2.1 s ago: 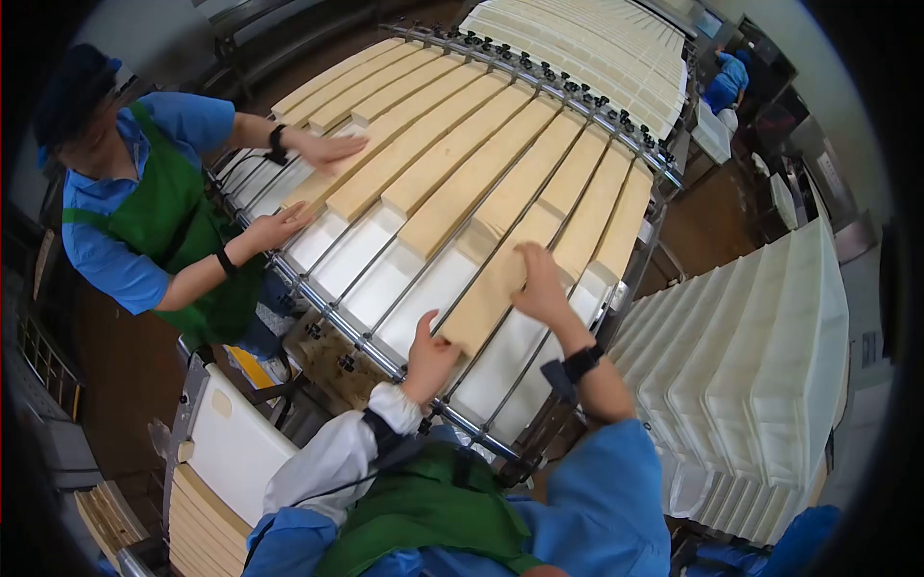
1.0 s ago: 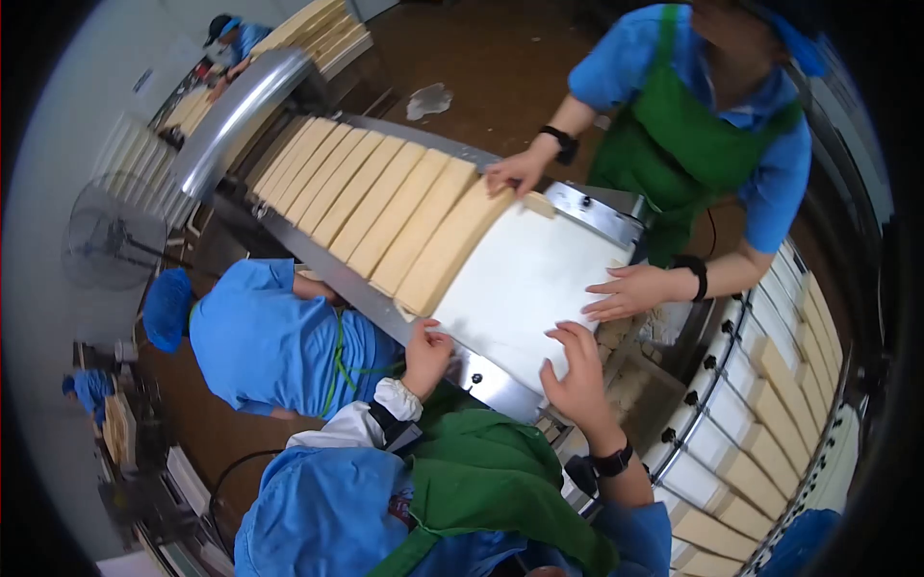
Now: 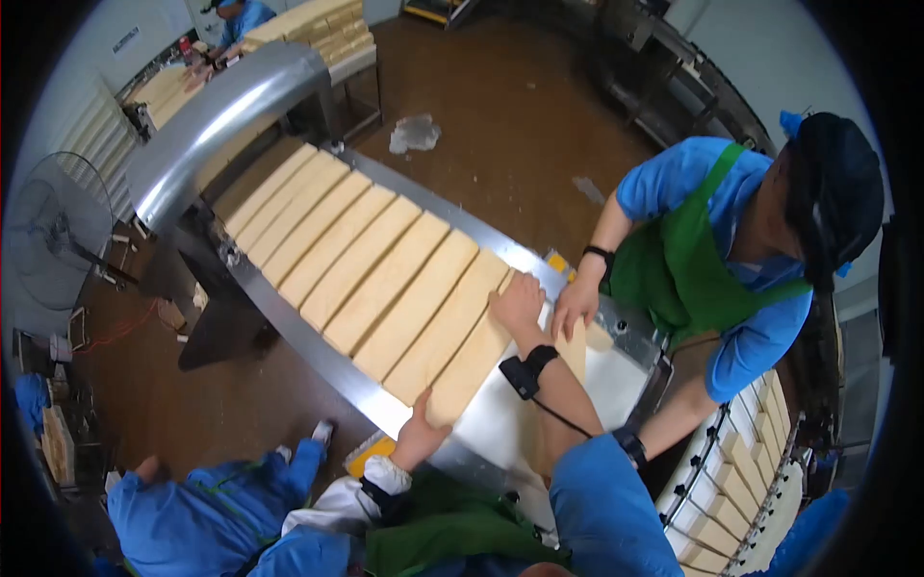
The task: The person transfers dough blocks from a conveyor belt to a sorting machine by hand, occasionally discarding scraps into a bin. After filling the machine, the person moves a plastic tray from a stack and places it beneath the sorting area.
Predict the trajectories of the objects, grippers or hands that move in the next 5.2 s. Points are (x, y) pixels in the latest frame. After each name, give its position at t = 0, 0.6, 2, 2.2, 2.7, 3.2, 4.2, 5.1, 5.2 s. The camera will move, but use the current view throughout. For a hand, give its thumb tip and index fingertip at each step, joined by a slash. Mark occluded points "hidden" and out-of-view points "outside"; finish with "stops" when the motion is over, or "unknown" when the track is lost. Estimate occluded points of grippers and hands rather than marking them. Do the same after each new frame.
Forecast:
long dough block: (474, 353) (504, 375) outside outside outside outside stops
left hand: (450, 428)/(425, 390) (463, 431)/(448, 390) outside outside outside/(646, 568) (624, 528)/(638, 491) (574, 508)/(581, 475) (588, 518)/(598, 490) (589, 520)/(598, 492)
right hand: (495, 291)/(516, 276) (532, 331)/(562, 318) outside outside outside (632, 548)/(656, 549) (628, 548)/(660, 549) stops

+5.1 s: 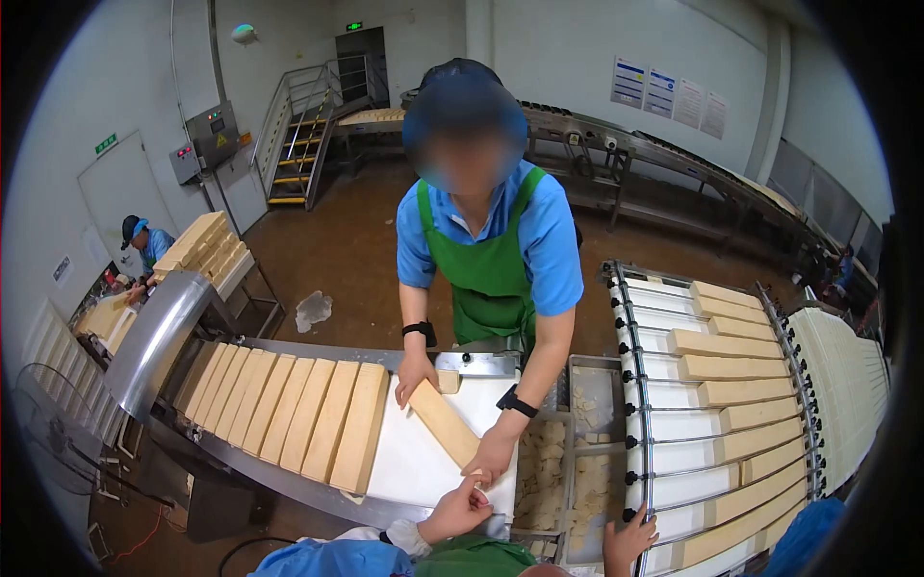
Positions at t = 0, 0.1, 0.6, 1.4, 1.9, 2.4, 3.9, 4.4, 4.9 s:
long dough block: (360, 426) (360, 426) (360, 426) (360, 426) (353, 424) (394, 430) (738, 560) (763, 542) (743, 553)
small dough scrap: hidden hidden hidden hidden hidden hidden outside outside (610, 485)
left hand: (491, 509)/(486, 482) (492, 510)/(487, 483) (501, 516)/(496, 491) (386, 507)/(366, 485) (367, 495)/(353, 475) (388, 491)/(373, 463) outside/(694, 575) outside (589, 515)/(589, 506)
right hand: (610, 528)/(651, 502) (609, 529)/(650, 503) (603, 528)/(646, 505) (463, 442)/(466, 416) (371, 399)/(382, 374) (429, 395)/(450, 380) outside/(742, 568) (700, 574)/(732, 551) (667, 525)/(692, 496)

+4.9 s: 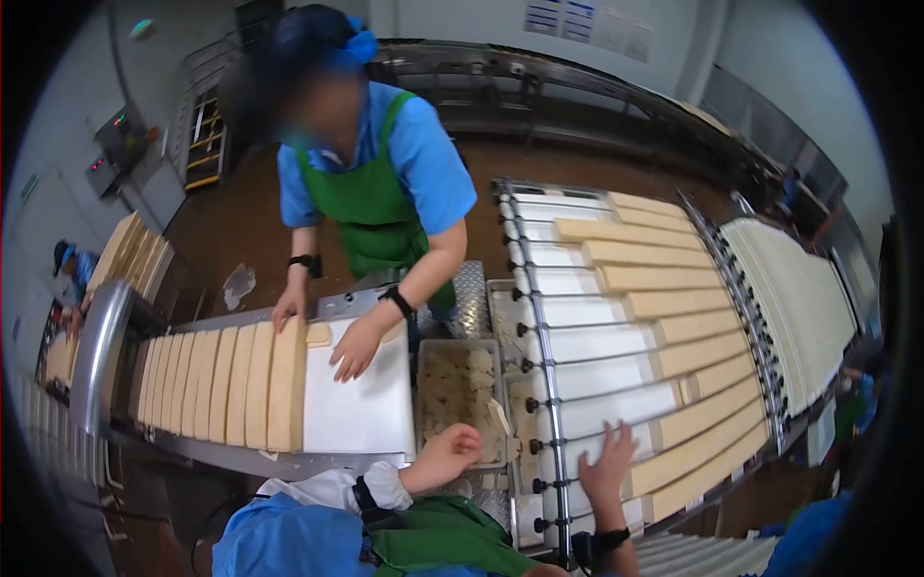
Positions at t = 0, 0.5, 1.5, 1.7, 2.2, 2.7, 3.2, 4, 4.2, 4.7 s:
long dough block: (260, 384) (260, 384) (288, 392) (319, 397) (401, 394) (574, 340) (633, 333) stops
long dough block: hidden hidden (262, 394) (262, 394) (262, 394) (262, 394) (262, 394) (262, 394) (262, 394) (290, 403)
left hand: (479, 449)/(479, 439) (297, 459)/(289, 450) (281, 439)/(266, 421) (295, 444)/(280, 412) (356, 427)/(350, 394) (541, 358)/(530, 315) (565, 342)/(564, 339) (320, 421)/(319, 417) (281, 448)/(266, 440) (266, 450)/(251, 433)
right hand: (585, 456)/(608, 424) (283, 395)/(270, 369) (284, 345)/(300, 325) (330, 358)/(363, 337) (447, 387)/(448, 363) (610, 332)/(630, 320) (587, 394)/(602, 380) (382, 402)/(383, 380) (297, 416)/(294, 390) (252, 360)/(256, 333)

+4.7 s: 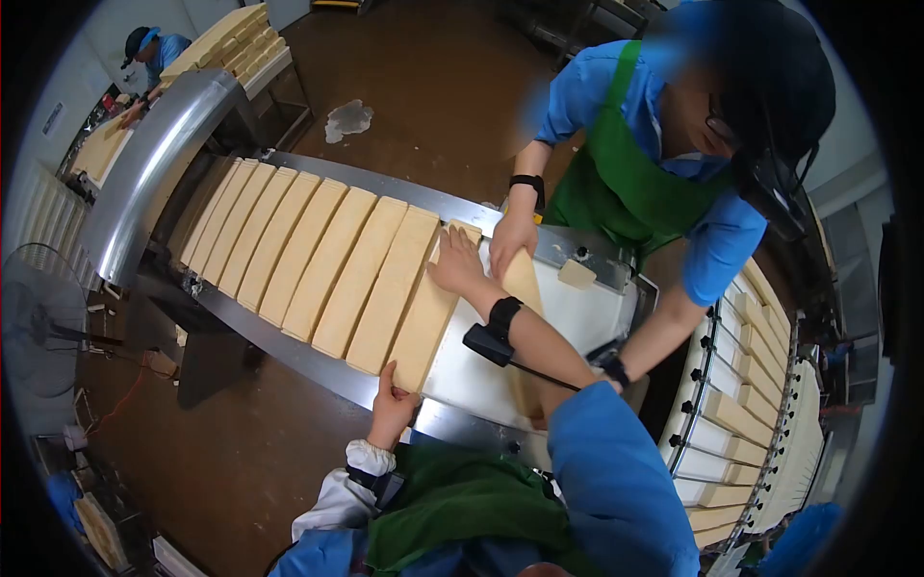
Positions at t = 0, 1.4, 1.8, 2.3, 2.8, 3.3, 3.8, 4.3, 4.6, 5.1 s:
long dough block: (426, 317) (604, 400) (695, 429) (715, 440) (728, 443) stops
long dough block: (393, 288) (393, 288) (393, 288) (393, 288) (393, 288) (393, 288) (437, 319) (515, 367) (623, 418) (704, 467)
small dough scrap: hidden hidden hidden (688, 425) (688, 386) hidden hidden hidden hidden hidden
left hand: (418, 397)/(394, 363) (573, 417)/(585, 382) (689, 443)/(705, 407) (697, 427)/(700, 422) (663, 394)/(662, 381) (434, 406)/(398, 376) (435, 387)/(405, 358) (473, 404)/(469, 357) (587, 429)/(599, 397) (695, 477)/(704, 454)
right hand: (429, 265)/(447, 232) (655, 419)/(668, 400) (722, 435)/(733, 426) (707, 463)/(719, 458) (694, 440)/(706, 428) (493, 303)/(502, 270) (444, 252)/(466, 233) (561, 380)/(576, 336) (661, 433)/(677, 416) (720, 467)/(722, 459)

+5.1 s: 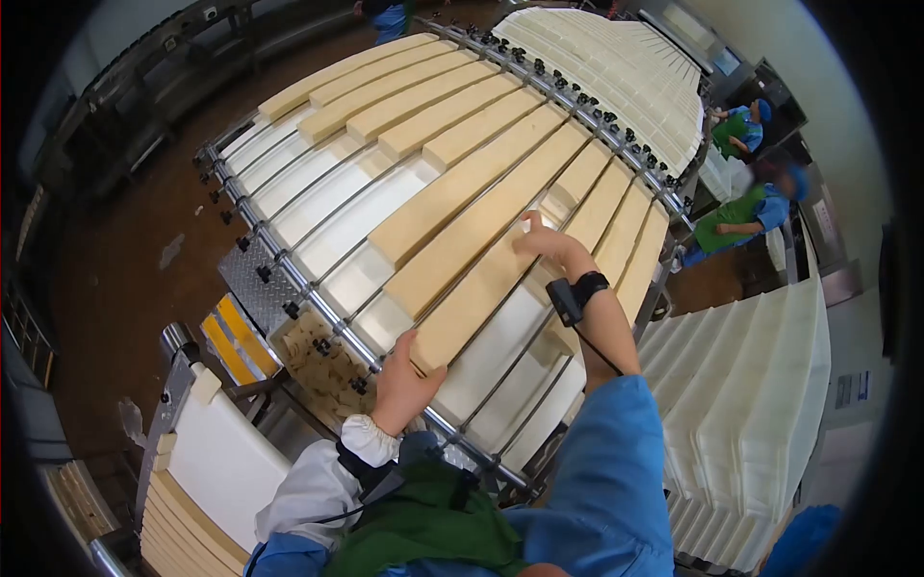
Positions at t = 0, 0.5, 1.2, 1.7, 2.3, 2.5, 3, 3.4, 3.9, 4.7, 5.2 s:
long dough block: (474, 300) (492, 277) (525, 228) hidden hidden hidden (525, 221) (525, 221) (525, 221) hidden hidden
long dough block: (198, 525) (198, 525) (198, 525) (198, 525) (209, 511) (216, 506) (225, 439) (324, 227) (372, 194) (380, 191) (380, 191)
small dough scrap: hidden (441, 338) (359, 369) hidden hidden hidden hidden hidden hidden hidden hidden
left hand: (440, 368)/(414, 335) (440, 336)/(435, 335) (361, 386)/(345, 376) (260, 550)/(243, 557) (252, 548)/(240, 541) (253, 549)/(230, 538) (243, 488)/(217, 477) (294, 282)/(265, 259) (322, 247)/(322, 238) (254, 555)/(234, 559) (253, 549)/(238, 545)
right hand: (508, 251)/(511, 228) (524, 203)/(552, 206) (478, 288)/(483, 235) (181, 485)/(162, 468) (170, 484)/(159, 464) (185, 466)/(177, 435) (240, 404)/(215, 383) (370, 199)/(383, 162) (365, 274)/(369, 246) (183, 494)/(164, 477) (169, 482)/(160, 462)

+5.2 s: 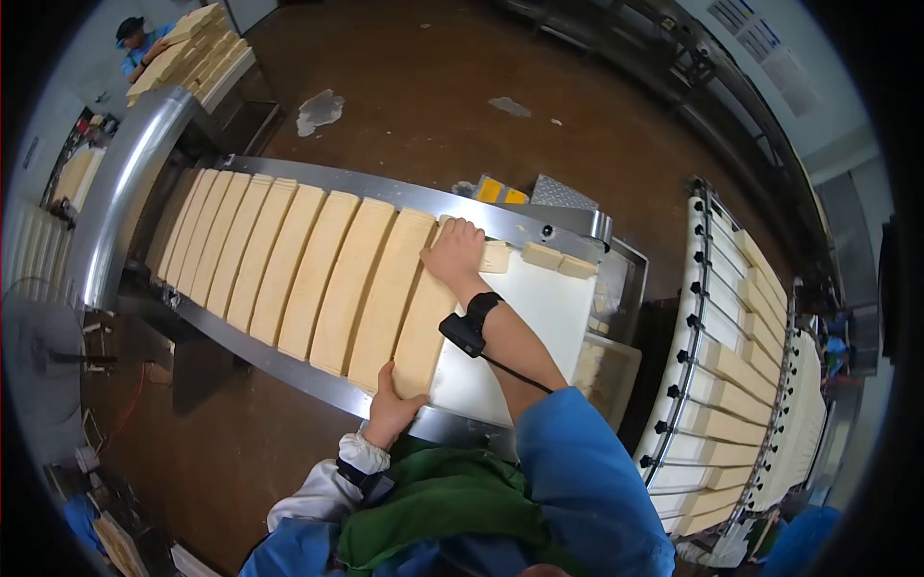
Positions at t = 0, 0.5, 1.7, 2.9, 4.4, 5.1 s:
long dough block: (424, 317) (504, 355) (730, 331) (746, 341) stops
long dough block: (390, 299) (390, 299) (390, 299) (436, 318) (733, 294) (738, 303)
left hand: (425, 395)/(391, 363) (465, 399)/(450, 358) (717, 311)/(722, 298) (431, 412)/(393, 381) (706, 298)/(713, 264) (717, 279)/(718, 263)
right hand: (434, 248)/(453, 229) (547, 360)/(566, 299) (746, 332)/(754, 346) (439, 263)/(453, 232) (735, 314)/(749, 294) (750, 310)/(760, 324)

